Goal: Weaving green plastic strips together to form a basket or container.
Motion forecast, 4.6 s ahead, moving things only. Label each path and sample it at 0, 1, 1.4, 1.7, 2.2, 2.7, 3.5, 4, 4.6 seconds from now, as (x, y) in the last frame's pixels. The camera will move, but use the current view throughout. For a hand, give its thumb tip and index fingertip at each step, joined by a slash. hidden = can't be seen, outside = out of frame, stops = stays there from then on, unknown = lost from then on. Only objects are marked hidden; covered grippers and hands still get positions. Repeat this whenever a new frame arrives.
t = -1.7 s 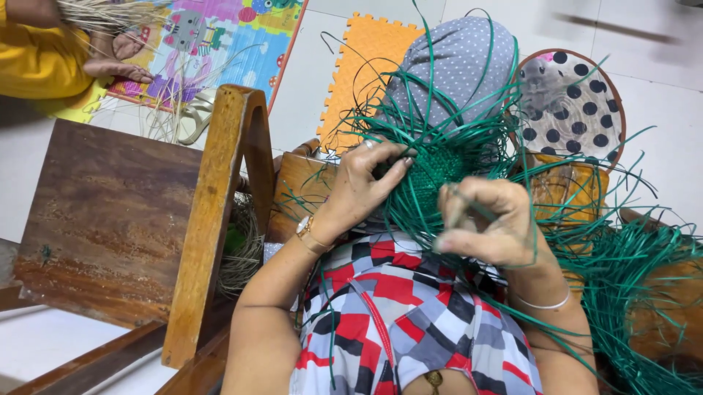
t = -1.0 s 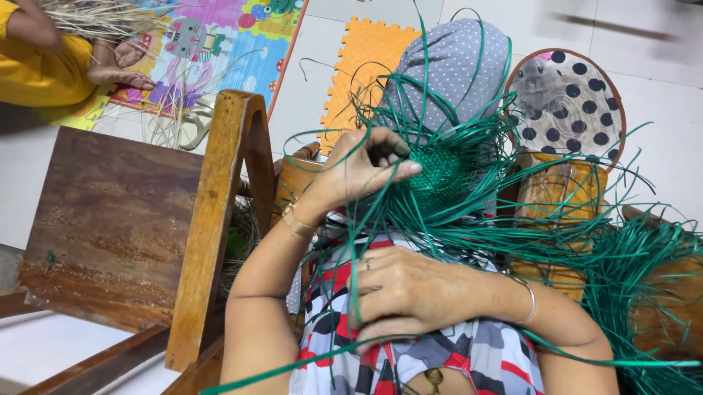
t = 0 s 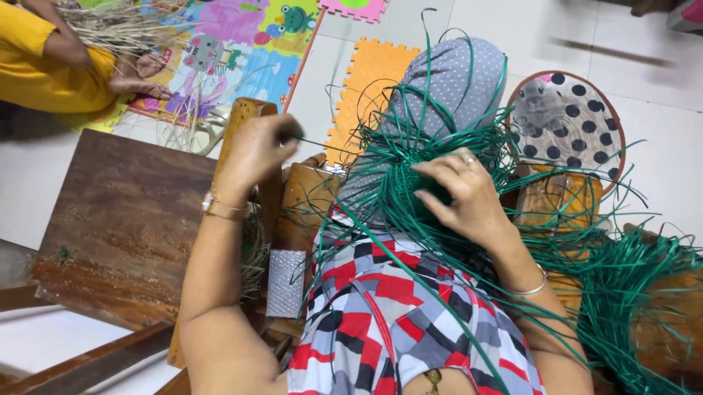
partly woven green basket: (417, 187) (413, 188) (408, 192) (406, 192) (406, 194) (404, 195) (412, 194) (411, 196) (406, 196)
left hand: (295, 146)/(298, 138) (389, 161)/(389, 167) (387, 167)/(391, 170) (387, 168)/(394, 171) (395, 173)/(396, 169) (393, 168)/(400, 166) (404, 171)/(402, 165) (400, 172)/(402, 170) (396, 176)/(398, 171)
right hand: (417, 191)/(414, 168) (409, 188)/(406, 166) (400, 161)/(400, 159) (398, 168)/(400, 167) (403, 156)/(403, 156) (402, 171)/(399, 168) (419, 152)/(410, 152) (406, 155)/(401, 146) (402, 163)/(401, 155)

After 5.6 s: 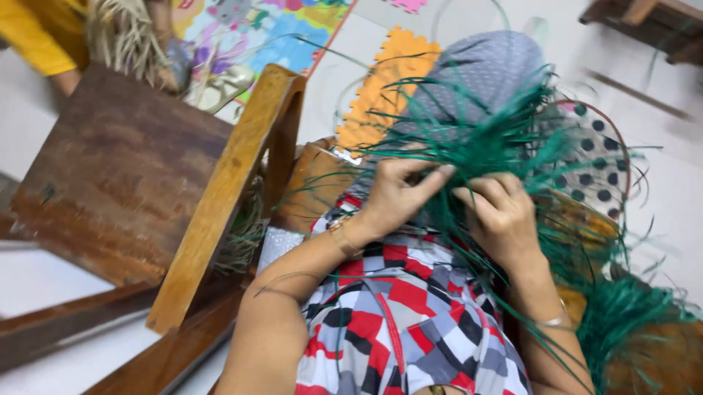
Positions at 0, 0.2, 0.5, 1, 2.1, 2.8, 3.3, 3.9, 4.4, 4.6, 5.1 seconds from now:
partly woven green basket: (459, 181) (466, 179) (476, 177) (472, 182) (447, 199) (449, 203) (469, 190) (475, 194) (469, 194) (453, 196) (447, 191)
left hand: (447, 175)/(448, 174) (444, 176)/(443, 173) (443, 175)/(439, 173) (443, 174)/(434, 165) (440, 176)/(441, 168) (435, 179)/(450, 169) (445, 169)/(436, 169) (406, 169)/(414, 158) (258, 99)/(264, 85) (386, 153)/(384, 143) (426, 169)/(424, 167)
right hand: (469, 198)/(457, 194) (465, 203)/(462, 198) (492, 250)/(484, 253) unknown

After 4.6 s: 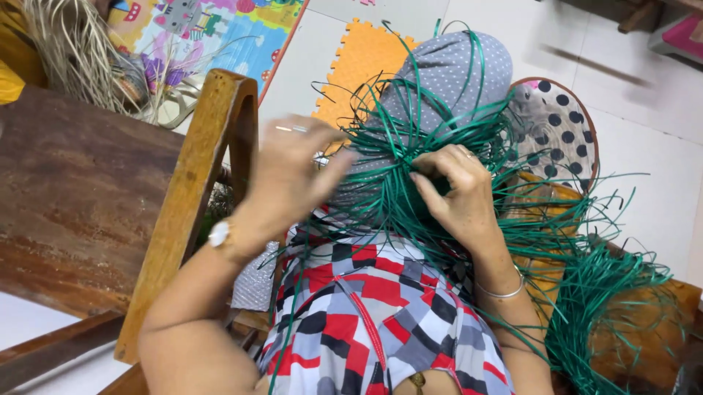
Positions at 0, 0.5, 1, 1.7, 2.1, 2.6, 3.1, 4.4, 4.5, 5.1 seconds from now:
left hand: (344, 150)/(340, 140) (386, 162)/(385, 160) (389, 173)/(390, 171) (395, 175)/(392, 171) (395, 170)/(397, 169) (396, 170)/(397, 166) (396, 169)/(397, 163) (395, 169)/(391, 169) (396, 169)/(392, 168) (403, 116)/(389, 101)
right hand: (412, 171)/(414, 166) (418, 186)/(416, 155) (400, 162)/(401, 158) (408, 157)/(402, 165) (402, 161)/(404, 159) (412, 161)/(399, 168) (408, 148)/(402, 144) (629, 254)/(635, 273) (685, 289)/(689, 291) (380, 217)/(401, 208)

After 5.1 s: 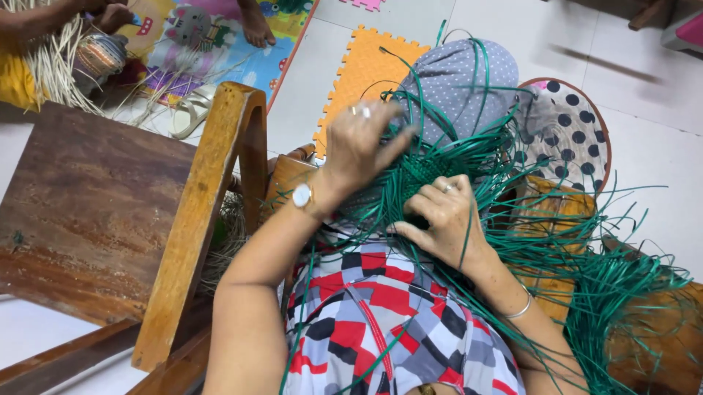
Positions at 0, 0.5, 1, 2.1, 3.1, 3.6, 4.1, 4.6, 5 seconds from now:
partly woven green basket: (426, 181) (454, 184) (456, 174) (455, 174) (491, 183) stops
bundle of green plastic strips: (599, 296) (599, 296) (599, 296) outside (662, 290) (660, 290) (663, 290) (652, 286) (653, 287)
left hand: (413, 123)/(399, 109) (383, 89)/(393, 68) (449, 251)/(476, 208) (454, 253)/(473, 218) (561, 246)/(563, 244) (540, 256)/(539, 251) (542, 232)/(535, 232) (542, 236)/(538, 233) (540, 257)/(537, 246)
right hand: (390, 224)/(411, 215) (405, 238)/(421, 217) (483, 281)/(492, 248) outside (600, 262)/(597, 266) (595, 264)/(593, 257) (598, 268)/(597, 261) (599, 262)/(596, 259) (601, 263)/(599, 262)

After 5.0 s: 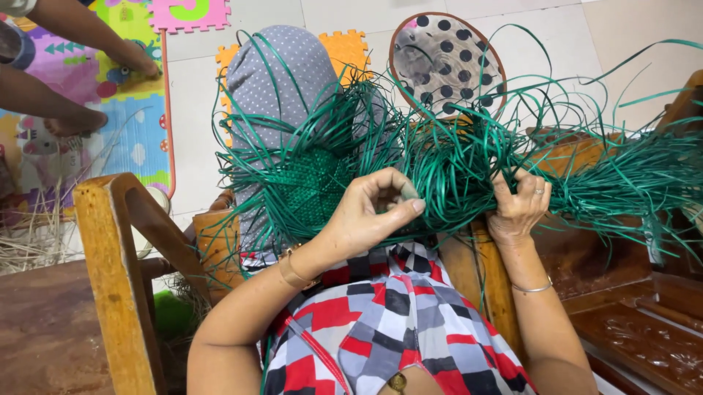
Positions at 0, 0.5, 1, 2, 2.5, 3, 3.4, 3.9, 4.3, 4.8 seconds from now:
bundle of green plastic strips: (516, 184) (516, 184) (593, 167) (600, 157) (454, 189) (461, 135) (466, 190) (461, 179) (449, 194) (438, 201)
left hand: (418, 209)/(415, 199) (423, 218)/(418, 212) (142, 194)/(159, 192) (280, 181)/(284, 171) (265, 179)/(269, 164) (631, 362)/(637, 363) (642, 123)/(632, 130) (484, 164)/(483, 166) (476, 174)/(481, 167) (439, 214)/(438, 214)
right hand: (491, 174)/(492, 172) (497, 173)/(497, 173) (579, 196)/(596, 161) (626, 196)/(626, 216) (429, 197)/(442, 153) (466, 162)/(467, 162) (472, 162)/(472, 154) (471, 174)/(501, 153) (477, 171)/(473, 151) (574, 152)/(571, 143)

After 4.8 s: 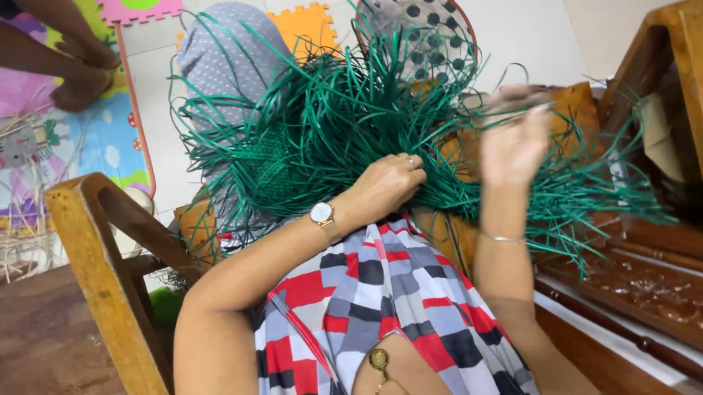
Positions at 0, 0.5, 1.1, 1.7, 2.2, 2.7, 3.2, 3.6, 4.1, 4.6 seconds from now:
bundle of green plastic strips: (412, 170) (412, 169) (438, 187) (439, 192) (435, 190) (438, 178) (437, 168) (435, 166) (439, 172) (431, 157)
left hand: (416, 184)/(415, 183) (416, 185)/(417, 185) (439, 200)/(458, 198) (447, 201)/(440, 201) (442, 197)/(440, 193) (451, 190)/(448, 186) (452, 191)/(449, 184) (453, 189)/(449, 180) (417, 184)/(411, 174) (316, 122)/(314, 98)
right hand: (543, 105)/(540, 96) (571, 165)/(575, 168) (473, 203)/(479, 209) (462, 199)/(459, 199) (460, 196)/(461, 209) (470, 198)/(466, 192) (464, 192)/(467, 182) (466, 190)/(468, 182) (465, 194)/(466, 184) (418, 200)/(429, 120)

